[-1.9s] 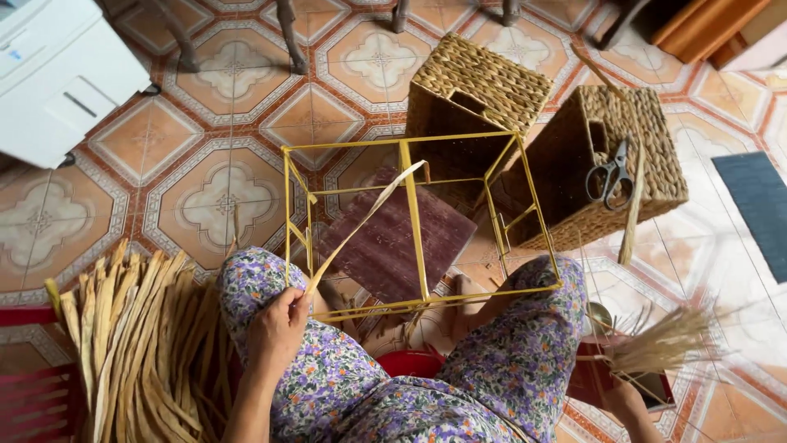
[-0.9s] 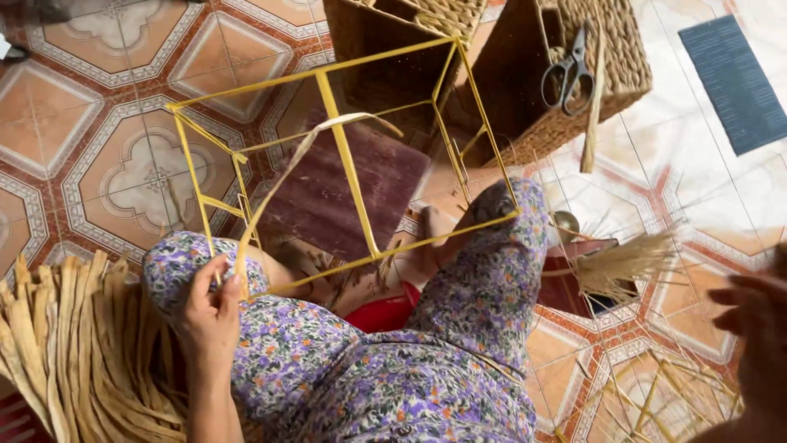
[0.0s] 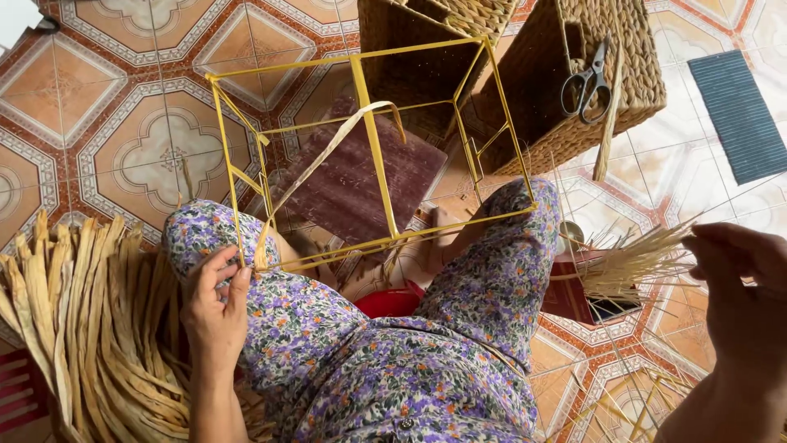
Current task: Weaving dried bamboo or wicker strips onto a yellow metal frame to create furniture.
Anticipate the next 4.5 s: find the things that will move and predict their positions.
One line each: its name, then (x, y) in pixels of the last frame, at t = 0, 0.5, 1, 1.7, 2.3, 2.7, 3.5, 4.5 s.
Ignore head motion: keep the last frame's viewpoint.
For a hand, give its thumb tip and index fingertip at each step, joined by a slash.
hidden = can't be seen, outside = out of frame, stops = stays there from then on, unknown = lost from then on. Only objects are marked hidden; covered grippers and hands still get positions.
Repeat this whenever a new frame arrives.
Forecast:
yellow metal frame: (373, 154) (375, 154) (369, 150) (365, 148) (365, 148) (365, 148) (368, 136) (367, 140)
flat dried weaving strip: (322, 158) (324, 157) (319, 156) (320, 163) (320, 163) (320, 163) (333, 182) (374, 179)
thin bamboo stick: hidden hidden hidden hidden (498, 234) (415, 175) (298, 91) (262, 158)
left hand: (245, 269)/(233, 250) (243, 276)/(231, 255) (259, 273)/(251, 254) (603, 287)/(613, 217) outside/(6, 74) (255, 248)/(246, 230) (266, 235)/(271, 234) (263, 233)/(258, 208)
right hand: (693, 245)/(703, 237) (713, 247)/(711, 248) (736, 237)/(709, 244) (677, 176)/(655, 185) (510, 211)/(492, 194) unknown

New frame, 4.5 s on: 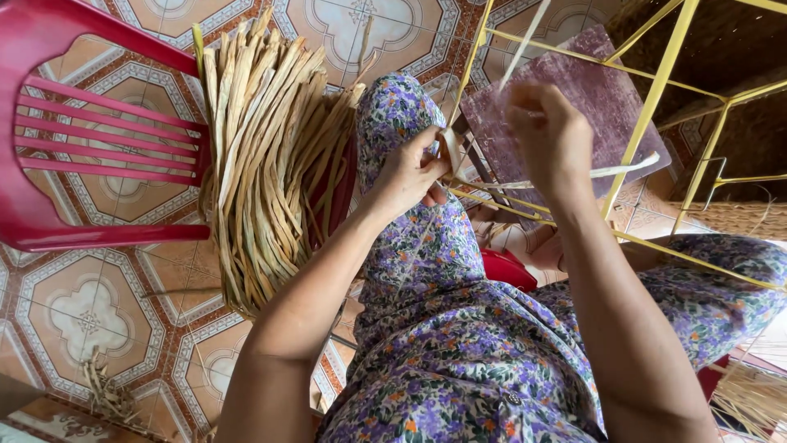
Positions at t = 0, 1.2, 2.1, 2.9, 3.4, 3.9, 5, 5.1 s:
flat dried weaving strip: (596, 174) (543, 161) (549, 168) (505, 223) (506, 295) (584, 121) (539, 272) (564, 263)
thin bamboo stick: (502, 86) (474, 140) (473, 148) (455, 137) (457, 139) (454, 136) (455, 139) (431, 123)
left hand: (445, 162)/(454, 134) (447, 166)/(444, 108) (449, 171)/(461, 172) (452, 200)/(451, 180) (454, 195)/(447, 179) (460, 179)/(448, 179) (453, 169)/(446, 165) (453, 169)/(445, 163)
right hand: (509, 112)/(509, 95) (555, 116)/(554, 115) (462, 189)/(462, 174) (532, 251)/(501, 236) (563, 373)/(530, 359) (710, 106)/(685, 117) (537, 295)/(532, 286) (571, 294)/(560, 283)

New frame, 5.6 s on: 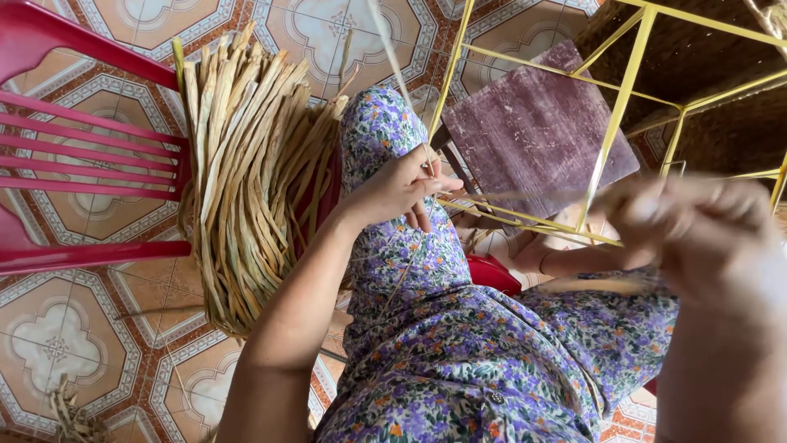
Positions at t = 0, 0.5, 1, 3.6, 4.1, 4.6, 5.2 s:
yellow metal frame: (612, 126) (600, 125) (599, 131) (603, 128) (603, 128) (581, 120) (591, 118)
flat dried weaving strip: (603, 203) (559, 101) (561, 101) (536, 127) (536, 127) (527, 119) (489, 105)
thin bamboo stick: (418, 129) (438, 144) (446, 119) (492, 131) (492, 131) (435, 145) (437, 144)
thin bamboo stick: hidden hidden hidden hidden (665, 293) (561, 118) (469, 149)
left hand: (442, 181)/(433, 175) (447, 184)/(442, 197) (450, 182)/(445, 192) outside outside (434, 179)/(430, 173) (437, 164)/(438, 166)
right hand: (636, 195)/(591, 200) outside/(773, 56) outside unknown

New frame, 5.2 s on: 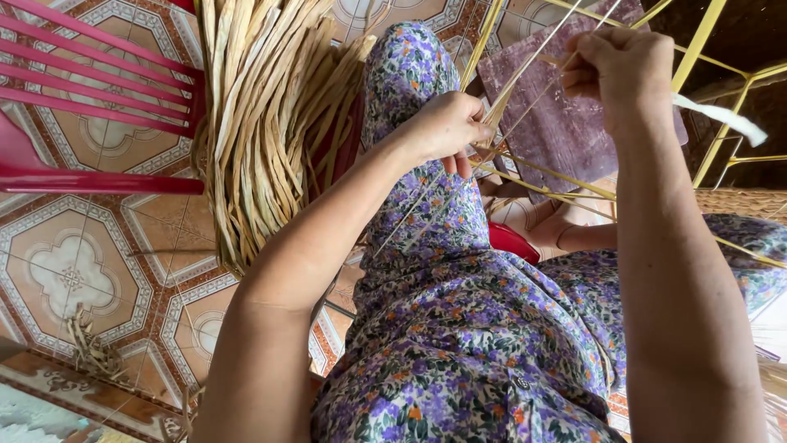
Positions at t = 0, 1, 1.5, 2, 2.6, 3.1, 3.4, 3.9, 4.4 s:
flat dried weaving strip: (553, 68) (610, 67) (633, 88) (567, 202) (650, 55) (616, 109) (568, 207) (647, 118) (618, 46)
thin bamboo stick: (492, 108) (502, 99) (497, 105) (507, 98) (495, 91) (489, 102) (493, 100) (504, 102) (508, 73)
thin bamboo stick: (523, 117) (499, 129) (503, 132) (504, 106) (499, 100) (500, 109) (502, 108) (515, 96) (517, 67)
left hand: (489, 130)/(487, 134) (486, 131)/(482, 119) (485, 136)/(495, 140) (496, 135)/(491, 138) (498, 141)/(483, 139) (493, 142)/(484, 154) (490, 133)/(489, 140) (501, 143)/(497, 138) (501, 143)/(492, 152)
right hand: (587, 32)/(574, 45) (494, 184)/(492, 160) (488, 144)/(491, 118) (540, 218)/(530, 223) outside/(734, 96) (509, 167)/(517, 141) (549, 225)/(540, 228) (709, 145)/(659, 130) outside/(716, 12)

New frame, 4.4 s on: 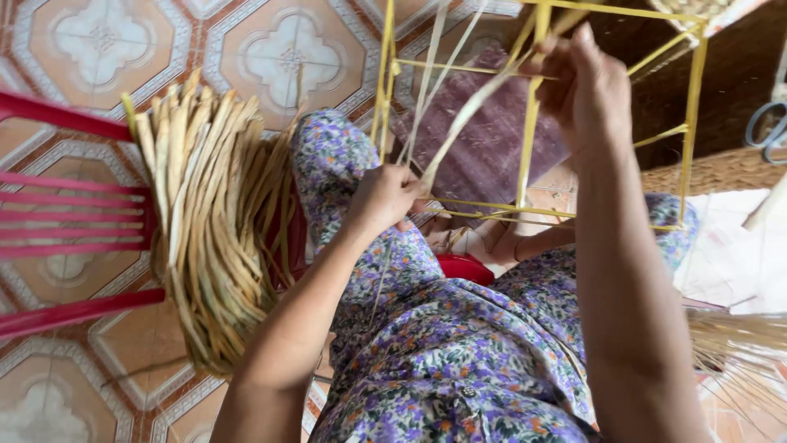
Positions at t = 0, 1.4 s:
yellow metal frame: (535, 108) (568, 119)
flat dried weaving strip: (486, 92) (523, 96)
thin bamboo stick: (412, 129) (459, 90)
thin bamboo stick: (418, 123) (453, 98)
left hand: (426, 185)/(422, 193) (661, 275)/(702, 197)

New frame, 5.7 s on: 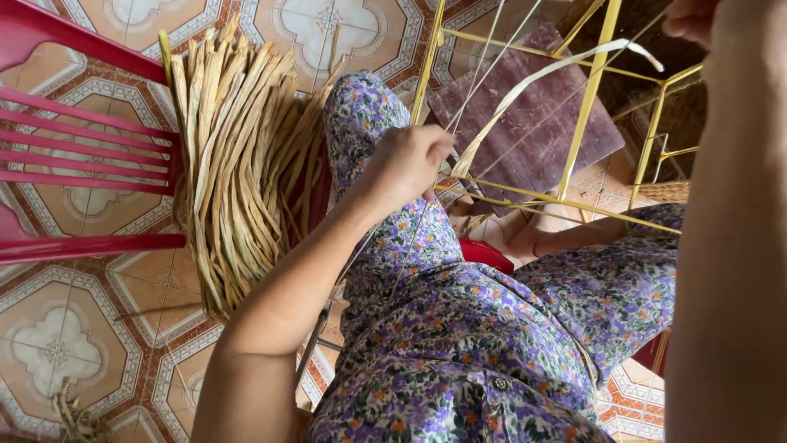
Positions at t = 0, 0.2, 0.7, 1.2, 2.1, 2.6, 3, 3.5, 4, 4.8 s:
flat dried weaving strip: (535, 76) (525, 79) (518, 84) (505, 96) (556, 71) (550, 88) (567, 76) (561, 94) (527, 167) (531, 93)
thin bamboo stick: (461, 117) (464, 111) (463, 127) (469, 131) stops
thin bamboo stick: (566, 101) (539, 117) (509, 110) (491, 122) (485, 135) (480, 141) (484, 138) (487, 139) (467, 111) (474, 115)
left hand: (447, 142)/(448, 132) (455, 150)/(454, 136) (459, 160)/(453, 164) (460, 157)/(459, 156) (451, 159)/(465, 148) (453, 154)/(467, 151) (458, 160)/(472, 158) (457, 162)/(472, 160) (468, 153)/(468, 161) (476, 162)/(465, 168)
right hand: outside (638, 10)/(624, 20) (533, 63)/(525, 75) (530, 56)/(524, 55) (521, 363)/(497, 315) unknown

